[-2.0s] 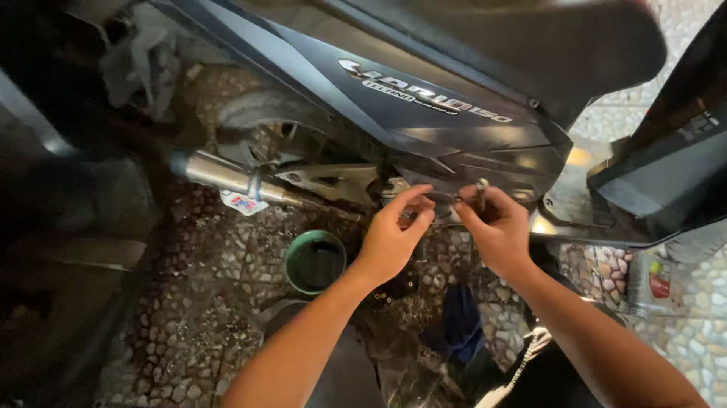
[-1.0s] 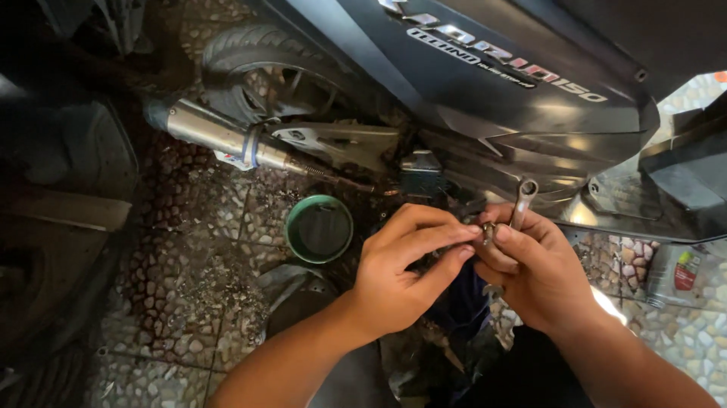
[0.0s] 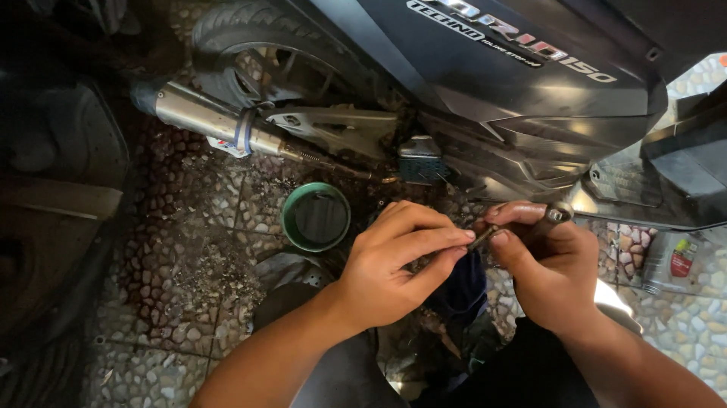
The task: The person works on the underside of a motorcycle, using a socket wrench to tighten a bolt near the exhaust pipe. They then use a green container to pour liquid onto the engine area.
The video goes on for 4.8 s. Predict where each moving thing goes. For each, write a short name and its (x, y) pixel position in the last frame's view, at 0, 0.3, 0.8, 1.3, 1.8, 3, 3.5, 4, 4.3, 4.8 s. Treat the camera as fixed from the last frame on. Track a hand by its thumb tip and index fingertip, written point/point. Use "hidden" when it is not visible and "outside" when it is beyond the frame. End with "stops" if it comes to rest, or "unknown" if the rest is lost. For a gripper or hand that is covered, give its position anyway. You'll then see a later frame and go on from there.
small metal bolt: (482, 238) (480, 238) (477, 239) (478, 238) (474, 237) (471, 236) (465, 237) (470, 238) (472, 231) (470, 238)
left hand: (459, 251)/(466, 235) (455, 248)/(462, 236) (454, 249)/(458, 236) (466, 265)/(463, 233) (451, 245)/(455, 232) (452, 244)/(452, 229) (452, 247)/(457, 221) (449, 253)/(459, 239) (441, 242)/(438, 238) (452, 249)/(456, 228)
right hand: (497, 237)/(496, 220) (496, 238)/(497, 219) (493, 239)/(494, 221) (492, 242)/(494, 225) (483, 247)/(492, 231) (482, 249)/(495, 229) (479, 249)/(495, 234) (475, 252)/(491, 239) (486, 247)/(502, 236) (478, 251)/(495, 240)

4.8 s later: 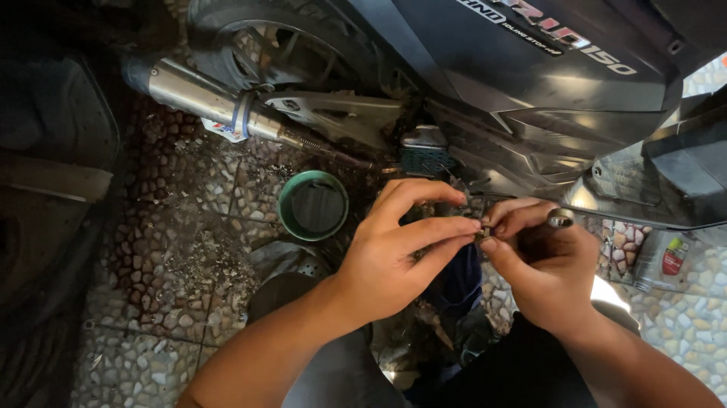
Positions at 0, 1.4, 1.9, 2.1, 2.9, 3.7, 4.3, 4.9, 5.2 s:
metal ring wrench: (548, 230) (547, 231) (548, 230) (545, 227) (529, 220) (529, 220) (522, 212) (511, 211) (513, 210)
small metal bolt: (482, 231) (471, 229) (473, 229) (476, 232) (479, 225) (479, 228) (481, 223) (493, 223) (497, 223)
left hand: (463, 242)/(471, 221) (443, 221)/(445, 210) (454, 235)/(467, 208) (465, 243)/(478, 214) (463, 248)/(469, 233) (464, 244)/(470, 222) (455, 230)/(463, 211) (477, 264)/(473, 245) (438, 238)/(465, 217)
right hand: (487, 244)/(506, 233) (486, 244)/(504, 235) (488, 244)/(507, 233) (488, 242)/(504, 233) (491, 230)/(489, 216) (497, 231)/(488, 219) (502, 215)/(486, 211) (502, 209)/(481, 211) (508, 209)/(485, 210)

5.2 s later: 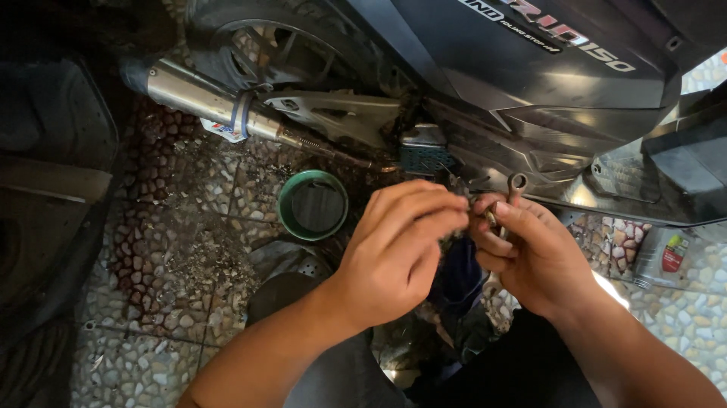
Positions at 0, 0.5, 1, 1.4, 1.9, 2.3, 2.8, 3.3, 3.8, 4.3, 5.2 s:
metal ring wrench: (509, 209) (505, 207) (513, 203) (514, 207) (516, 213) (522, 188) (500, 192) (491, 233) (482, 197) (489, 231) (484, 230)
small metal bolt: (493, 221) (487, 219) (482, 218) (477, 221) (465, 222) (464, 182) (465, 197) (455, 212) (463, 182) (498, 203) (470, 218)
left hand: (433, 237)/(460, 216) (438, 237)/(485, 221) (459, 249)/(471, 224) (463, 245)/(472, 220) (445, 232)/(457, 215) (416, 172)/(431, 159) (458, 211)/(461, 193) (452, 222)/(455, 210) (455, 190)/(465, 177) (490, 207)/(496, 194) (463, 222)/(466, 211)
right hand: (504, 207)/(480, 208) (501, 206)/(483, 208) (499, 209)/(481, 209) (495, 217)/(481, 211) (476, 222)/(471, 210) (482, 189)/(480, 182) (471, 197)/(462, 193) (460, 216)/(456, 211) (507, 191)/(466, 196) (494, 237)/(489, 216) (498, 233)/(497, 213)

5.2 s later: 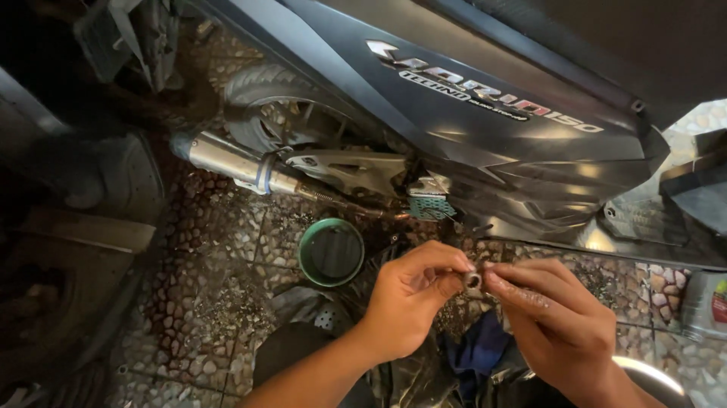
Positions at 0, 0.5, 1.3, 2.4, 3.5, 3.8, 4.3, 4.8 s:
small metal bolt: (470, 277) (468, 278) (463, 278) (466, 281) (455, 277) stops
left hand: (463, 280)/(466, 270) (459, 282)/(465, 269) (453, 281)/(459, 267) (455, 282)/(461, 272) (443, 272)/(455, 271) stops

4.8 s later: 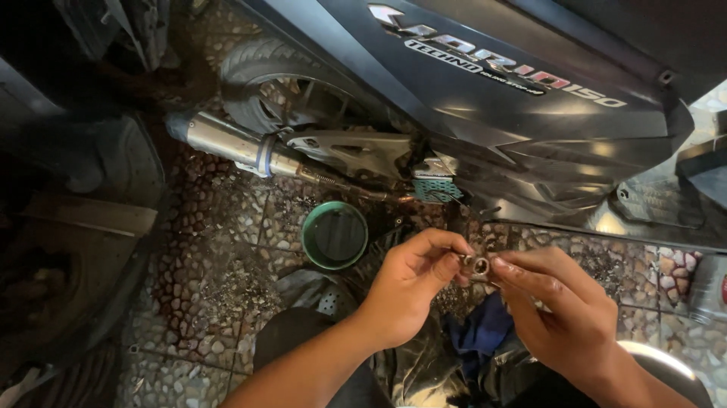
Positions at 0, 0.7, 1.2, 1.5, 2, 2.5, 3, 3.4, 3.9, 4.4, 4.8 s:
metal ring wrench: (491, 277) (490, 279) (553, 333) (489, 275) (499, 277) (498, 279) (490, 279) (501, 275) (482, 275) (507, 276) (521, 299)
right hand: (502, 275)/(499, 258) (501, 280)/(500, 261) (535, 343)/(562, 320) (501, 277)/(500, 265) (505, 275)/(513, 261) (509, 281)/(514, 267) (498, 279)/(504, 271) (506, 278)/(513, 266) (490, 279)/(491, 269) (510, 277)/(521, 266) (515, 290)/(524, 282)

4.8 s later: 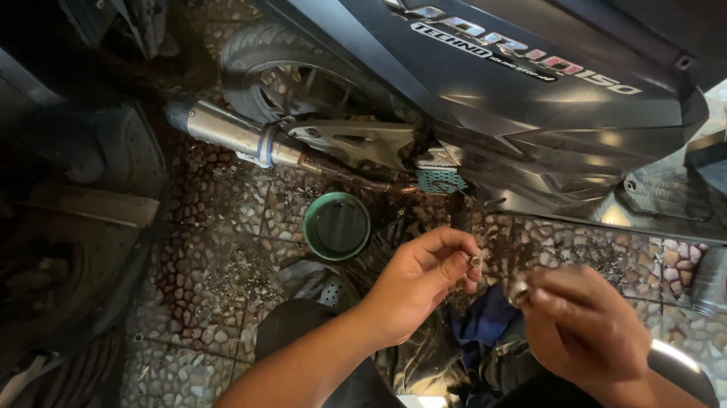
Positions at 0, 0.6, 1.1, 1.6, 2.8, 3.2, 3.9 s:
metal ring wrench: (525, 297) (535, 283) (535, 272) (527, 270) (529, 245) (524, 245) (516, 256)
small metal bolt: (475, 262) (480, 265) (483, 266) (476, 260) (487, 250) (488, 252) (476, 251)
left hand: (463, 256)/(473, 254) (473, 266)/(479, 256) (477, 268)/(479, 258) (470, 267)/(471, 255) (462, 260)/(472, 246) (477, 265)/(476, 246) (473, 259)/(477, 242)
right hand: (519, 288)/(529, 280) (492, 272)/(502, 254) (496, 269)/(493, 261) (494, 265)/(485, 258) (508, 249)/(496, 253) (508, 246)/(492, 253) (532, 246)/(487, 245)

